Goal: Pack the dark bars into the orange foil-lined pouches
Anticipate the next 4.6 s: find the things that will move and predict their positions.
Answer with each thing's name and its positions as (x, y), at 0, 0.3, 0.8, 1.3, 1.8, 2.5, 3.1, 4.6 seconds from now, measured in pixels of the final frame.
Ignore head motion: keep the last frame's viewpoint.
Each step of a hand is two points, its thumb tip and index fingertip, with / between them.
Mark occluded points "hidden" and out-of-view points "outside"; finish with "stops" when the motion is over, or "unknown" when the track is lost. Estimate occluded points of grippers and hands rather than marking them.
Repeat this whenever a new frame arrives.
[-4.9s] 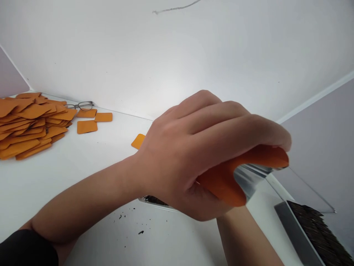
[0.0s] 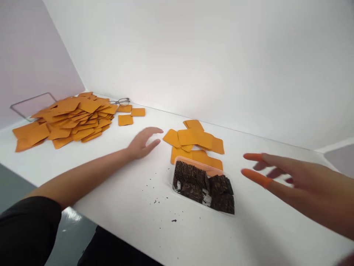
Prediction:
stack of orange pouches: (192, 140) (192, 140) (195, 147) (195, 150) (197, 152) (194, 149) (204, 136) (196, 146)
left hand: (159, 139)/(158, 130) (186, 152)/(174, 128) (194, 160)/(192, 132) (191, 164)/(199, 130) (191, 162)/(197, 128) (194, 150)/(191, 130) (196, 141)/(201, 130) (195, 151)/(195, 145)

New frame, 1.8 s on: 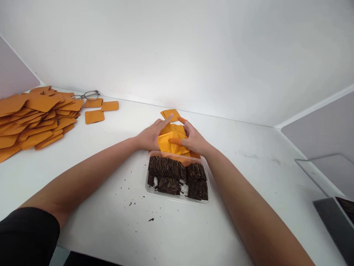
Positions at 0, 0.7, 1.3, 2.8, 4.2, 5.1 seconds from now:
stack of orange pouches: (173, 140) (170, 137) (177, 123) (172, 134) (170, 129) (166, 127)
left hand: (169, 151)/(173, 115) (171, 138)/(168, 118) (171, 129)/(175, 116) (172, 140)/(172, 133) (174, 138)/(169, 132) (170, 132)/(170, 125)
right hand: (173, 131)/(172, 121) (176, 130)/(174, 122) (178, 128)/(188, 114) (169, 137)/(170, 134) (165, 141)/(171, 137) (175, 136)/(170, 117)

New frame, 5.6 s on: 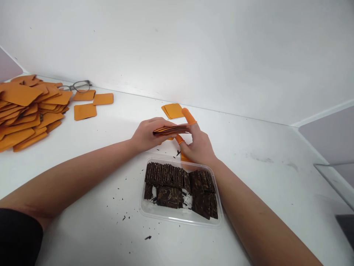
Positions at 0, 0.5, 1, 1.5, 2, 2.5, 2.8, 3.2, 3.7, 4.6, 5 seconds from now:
stack of orange pouches: (173, 130) (171, 133) (160, 117) (160, 116) (162, 116) (162, 115) (164, 116) (168, 123) (173, 130) (175, 134) (174, 130)
orange foil-lined pouch: (185, 157) (185, 157) (202, 159) (207, 149) (201, 112) (186, 118) (175, 125) (172, 128) hidden hidden hidden
left hand: (174, 135)/(175, 128) (179, 136)/(176, 134) (168, 119)/(167, 117) (168, 119)/(161, 120) (170, 119)/(165, 117) (169, 117)/(163, 119) (170, 118)/(165, 118) (176, 143)/(176, 121) (176, 134)/(180, 126) (175, 142)/(174, 131) (178, 140)/(176, 128)
right hand: (176, 136)/(176, 114) (171, 137)/(172, 131) (198, 154)/(198, 138) (203, 140)/(209, 140) (204, 108)/(217, 110) (193, 117)/(201, 120) (185, 124)/(189, 126) (176, 127)/(187, 131) (175, 137)/(185, 111) (174, 139)/(174, 122) (174, 139)/(181, 115)

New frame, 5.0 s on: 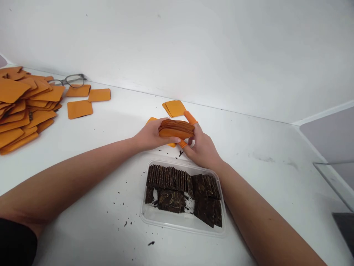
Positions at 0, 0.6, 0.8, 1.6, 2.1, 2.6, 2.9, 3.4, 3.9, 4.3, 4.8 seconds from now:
stack of orange pouches: (176, 129) (171, 130) (169, 135) (166, 127) (178, 137) (186, 129) (192, 124) (189, 127) stops
orange foil-lined pouch: (152, 121) (152, 121) (152, 121) (152, 121) (152, 121) (152, 121) (152, 121) (152, 121) (157, 125) (150, 120) (156, 130)
left hand: (181, 140)/(178, 127) (181, 139)/(179, 127) (180, 145)/(181, 132) (182, 137)/(176, 128) (181, 144)/(180, 139) (176, 136)/(175, 117) (176, 142)/(175, 124) (174, 139)/(170, 113) (159, 124)/(154, 107) (156, 119)/(150, 109) (148, 108)/(152, 99)
right hand: (176, 140)/(184, 114) (170, 148)/(177, 117) (169, 149)/(172, 120) (175, 148)/(180, 112) (184, 139)/(182, 138) (190, 124)/(193, 130) (198, 120)/(201, 121) (200, 117)/(200, 119) (206, 115)/(209, 115) (206, 115)/(210, 113) (213, 115)/(215, 105)

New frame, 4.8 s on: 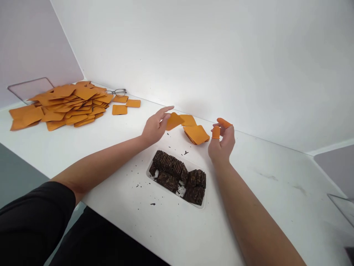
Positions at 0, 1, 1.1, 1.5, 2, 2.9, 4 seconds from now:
orange foil-lined pouch: (174, 121) (211, 119) (211, 118) (206, 119) (202, 120) (198, 120) hidden
left hand: (169, 113)/(172, 109) (134, 109)/(122, 104) (136, 111)/(123, 106) (137, 112)/(124, 104) (139, 111)/(127, 105) (138, 112)/(124, 106) (256, 94)/(250, 104)
right hand: (214, 126)/(218, 121) (216, 127)/(219, 128) (216, 127)/(219, 127) (211, 128)/(215, 129) (207, 129)/(210, 131) (202, 129)/(206, 133) (251, 128)/(262, 108)

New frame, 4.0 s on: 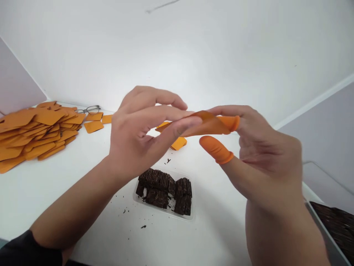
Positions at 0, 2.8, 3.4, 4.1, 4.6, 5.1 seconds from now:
orange foil-lined pouch: (204, 123) (192, 132) (186, 125) (183, 136) (179, 144) (187, 153)
left hand: (196, 115)/(194, 124) (183, 147)/(191, 121) (180, 148)/(185, 116) (175, 161)/(204, 130) (179, 168)/(219, 113) (180, 188)/(234, 136)
right hand: (203, 139)/(204, 125) (208, 135)/(212, 137) (184, 135)/(191, 122) (186, 150)/(207, 144) (170, 171)/(194, 154) (202, 146)/(213, 171)

